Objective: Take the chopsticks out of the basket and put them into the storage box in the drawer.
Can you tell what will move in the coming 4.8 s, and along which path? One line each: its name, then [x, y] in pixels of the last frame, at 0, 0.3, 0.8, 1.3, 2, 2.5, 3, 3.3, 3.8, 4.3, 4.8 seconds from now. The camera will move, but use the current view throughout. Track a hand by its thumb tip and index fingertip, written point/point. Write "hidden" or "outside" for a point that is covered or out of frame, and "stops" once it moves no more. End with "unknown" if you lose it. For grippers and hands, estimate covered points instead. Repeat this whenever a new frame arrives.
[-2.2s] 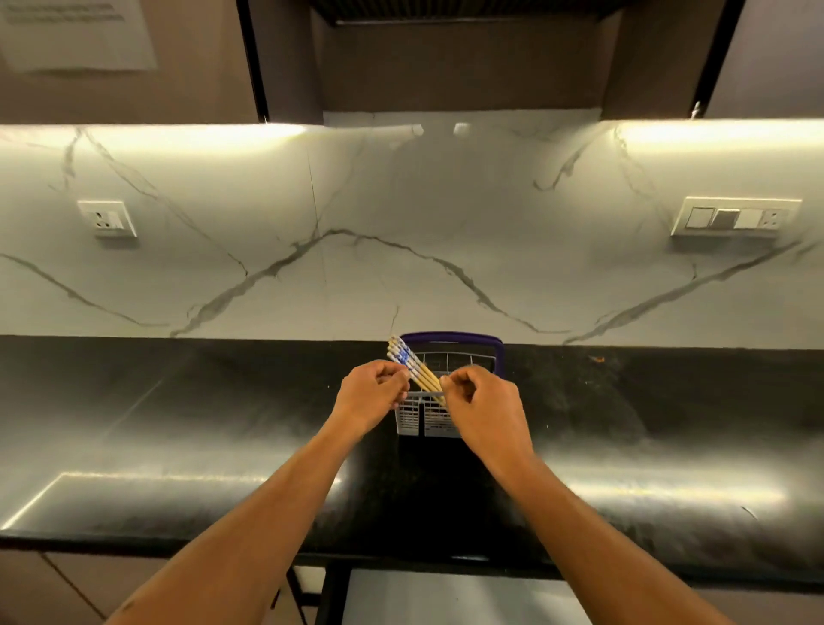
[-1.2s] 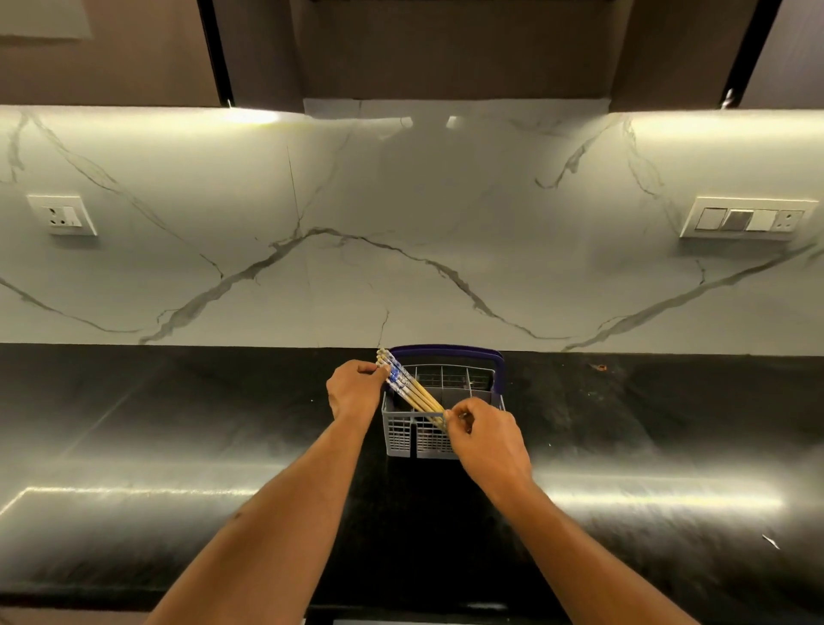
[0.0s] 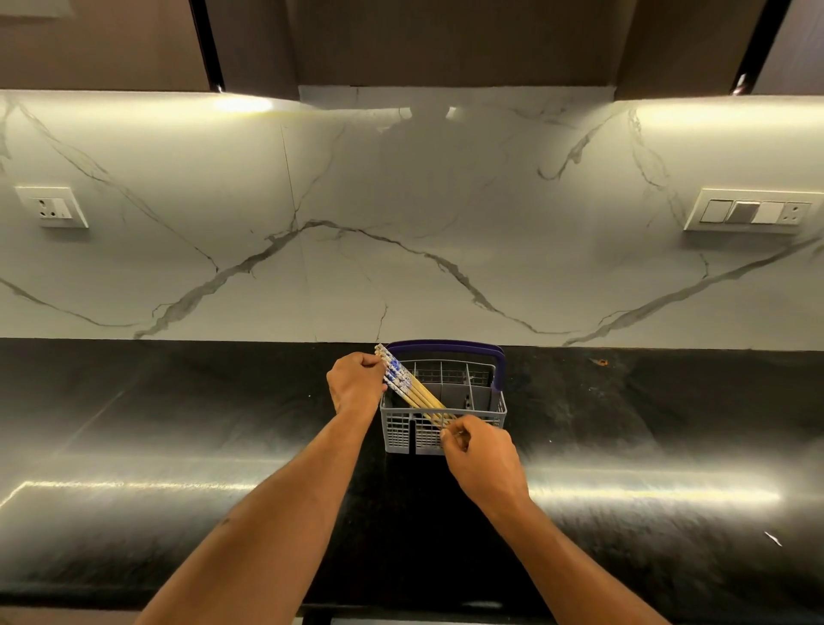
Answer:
pair of wooden chopsticks with blue-white tops: hidden hidden [406, 358] [437, 369] [449, 405] [468, 509] outside outside outside outside hidden
left hand: [381, 363]/[379, 360] [374, 353]/[374, 348] [379, 297]/[382, 288] [434, 275]/[434, 255] [450, 321]/[454, 315] [466, 436]/[471, 426] outside/[498, 621] outside outside outside outside
right hand: [445, 430]/[445, 435] [445, 431]/[444, 433] [422, 370]/[429, 346] [426, 338]/[416, 337] [440, 376]/[428, 380] [470, 505]/[461, 508] outside outside outside outside outside

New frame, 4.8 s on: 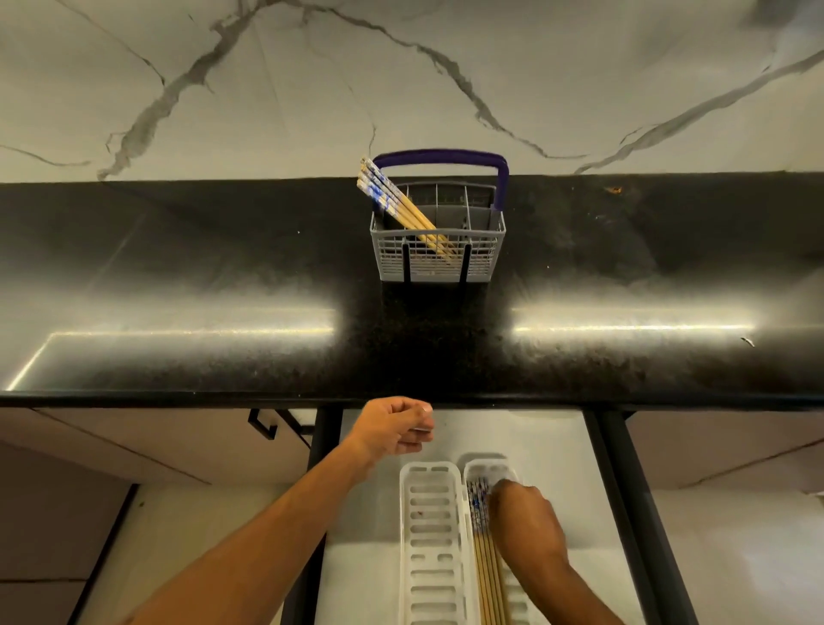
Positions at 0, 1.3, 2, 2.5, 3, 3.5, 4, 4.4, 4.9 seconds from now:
pair of wooden chopsticks with blue-white tops: hidden hidden [384, 130] [410, 61] [457, 193] [506, 409] [515, 540] [509, 571] [501, 570]
left hand: [428, 410]/[431, 412] [365, 183]/[367, 180] [343, 38]/[342, 33] outside [447, 98]/[452, 95] [508, 352]/[511, 347] [488, 429]/[481, 446] [441, 426]/[443, 440] [431, 425]/[433, 440]
right hand: [497, 505]/[488, 507] [408, 194]/[409, 196] [396, 148]/[398, 123] [415, 101]/[406, 102] [457, 230]/[447, 230] [508, 400]/[497, 398] [507, 521]/[505, 526] [506, 528]/[499, 528] [501, 519]/[497, 520]

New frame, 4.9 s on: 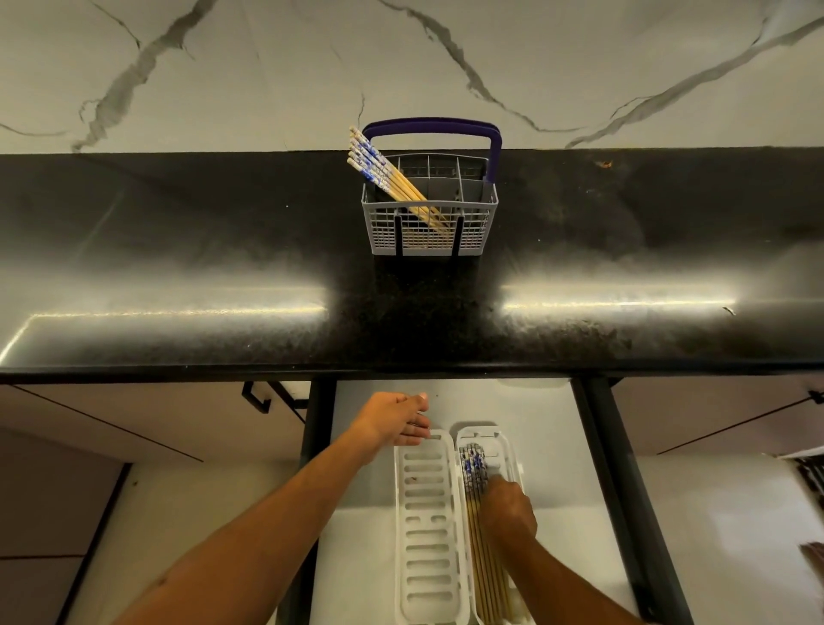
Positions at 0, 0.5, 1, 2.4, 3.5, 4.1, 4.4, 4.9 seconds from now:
pair of wooden chopsticks with blue-white tops: hidden hidden hidden hidden [388, 80] [423, 128] [434, 245] [425, 371]
left hand: [425, 397]/[428, 411] [423, 395]/[426, 408] [421, 391]/[424, 404] [354, 159]/[351, 149] outside outside [425, 158]/[424, 143] [427, 336]/[434, 329]
right hand: [493, 485]/[489, 486] [487, 489]/[488, 487] [486, 487]/[485, 484] [408, 184]/[411, 172] [405, 108]/[403, 85] [422, 146]/[412, 152] [430, 252]/[422, 260] [421, 381]/[417, 384]

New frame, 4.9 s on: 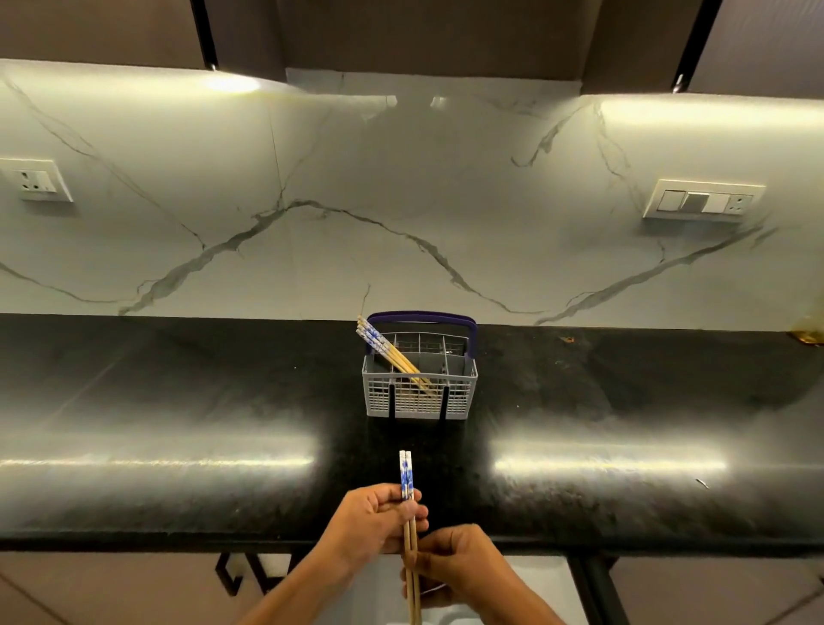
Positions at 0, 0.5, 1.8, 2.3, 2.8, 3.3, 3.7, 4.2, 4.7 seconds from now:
pair of wooden chopsticks with blue-white tops: [411, 548] outside outside outside stops
left hand: [414, 508]/[420, 500] [395, 578]/[399, 574] [345, 610]/[351, 610] [341, 544]/[348, 541] [349, 343]/[352, 340] [361, 340]/[359, 336] [363, 330]/[359, 317] [362, 331]/[359, 325] [336, 262]/[331, 249]
right hand: [407, 558]/[403, 562] outside outside [391, 620]/outside [398, 354]/[393, 359] [414, 360]/[410, 360] [412, 362]/[409, 363] [410, 363]/[408, 363] [403, 336]/[400, 328]

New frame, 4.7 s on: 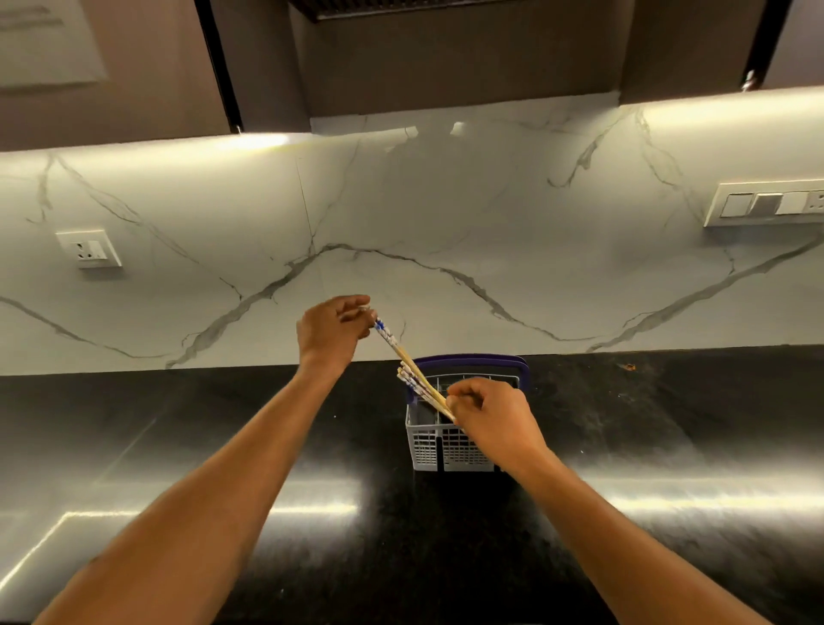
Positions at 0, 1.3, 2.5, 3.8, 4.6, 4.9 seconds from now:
pair of wooden chopsticks with blue-white tops: [409, 361] [448, 448] outside outside hidden hidden
left hand: [372, 312]/[365, 298] [438, 390]/[445, 377] outside/[470, 620] outside [289, 531]/[350, 517] [340, 425]/[363, 427]
right hand: [450, 391]/[446, 381] [449, 456]/[440, 458] outside outside [573, 553]/[513, 557] [537, 424]/[488, 432]

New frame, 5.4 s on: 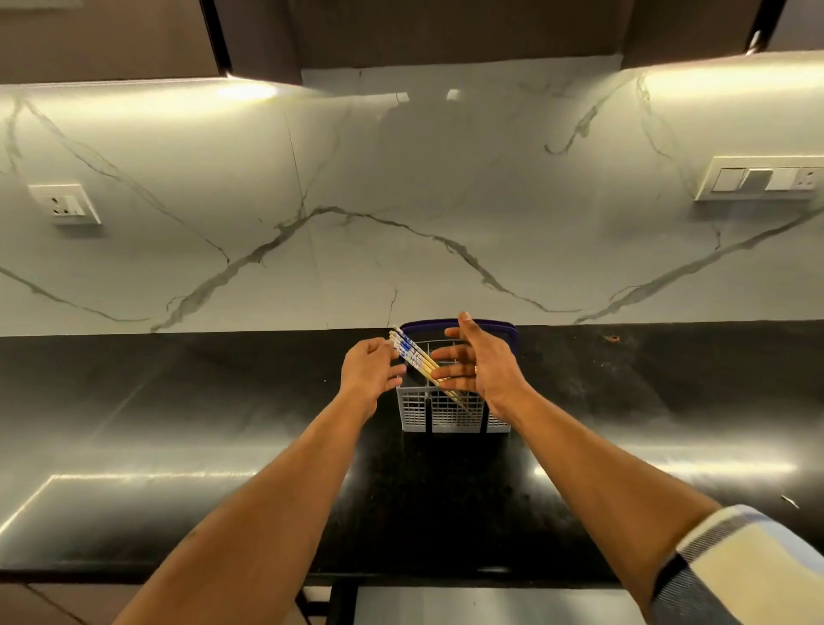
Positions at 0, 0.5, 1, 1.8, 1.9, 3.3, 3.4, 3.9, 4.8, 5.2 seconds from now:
pair of wooden chopsticks with blue-white tops: hidden hidden [426, 371] [421, 309] [425, 321] outside outside outside hidden hidden
left hand: [391, 345]/[398, 346] [401, 346]/[406, 352] [397, 339]/[403, 344] [397, 240]/[401, 245] [401, 245]/[404, 249] outside outside outside outside [410, 477]/[413, 467]
right hand: [459, 316]/[443, 335] [447, 325]/[440, 342] [443, 336]/[440, 347] [429, 324]/[420, 323] [430, 335]/[422, 335] outside outside outside outside [450, 514]/[448, 522]

